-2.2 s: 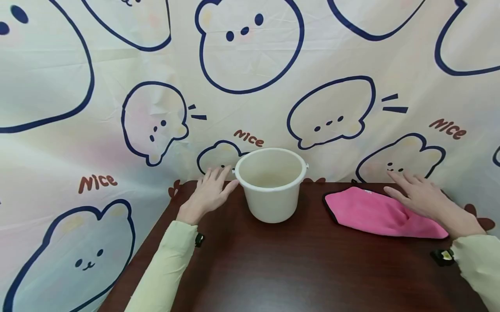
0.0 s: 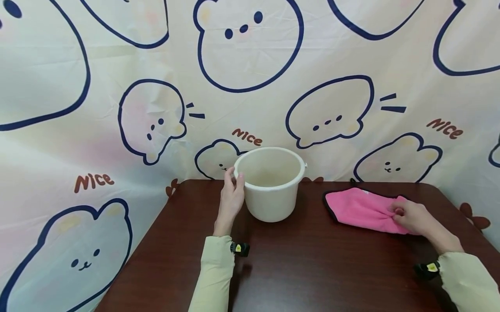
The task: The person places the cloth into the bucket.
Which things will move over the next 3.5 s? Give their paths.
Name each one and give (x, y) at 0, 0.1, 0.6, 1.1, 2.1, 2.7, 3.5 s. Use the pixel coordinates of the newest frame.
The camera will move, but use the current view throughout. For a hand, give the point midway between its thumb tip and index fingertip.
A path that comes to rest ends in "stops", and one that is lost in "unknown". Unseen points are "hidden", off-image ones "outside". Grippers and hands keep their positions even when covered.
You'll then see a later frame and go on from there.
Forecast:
pink cloth with black trim: (369, 211) (368, 209) (369, 198) (365, 178) (326, 140) (296, 145) (266, 178)
right hand: (387, 215) (387, 210) (384, 190) (380, 169) (337, 132) (301, 137) (300, 152)

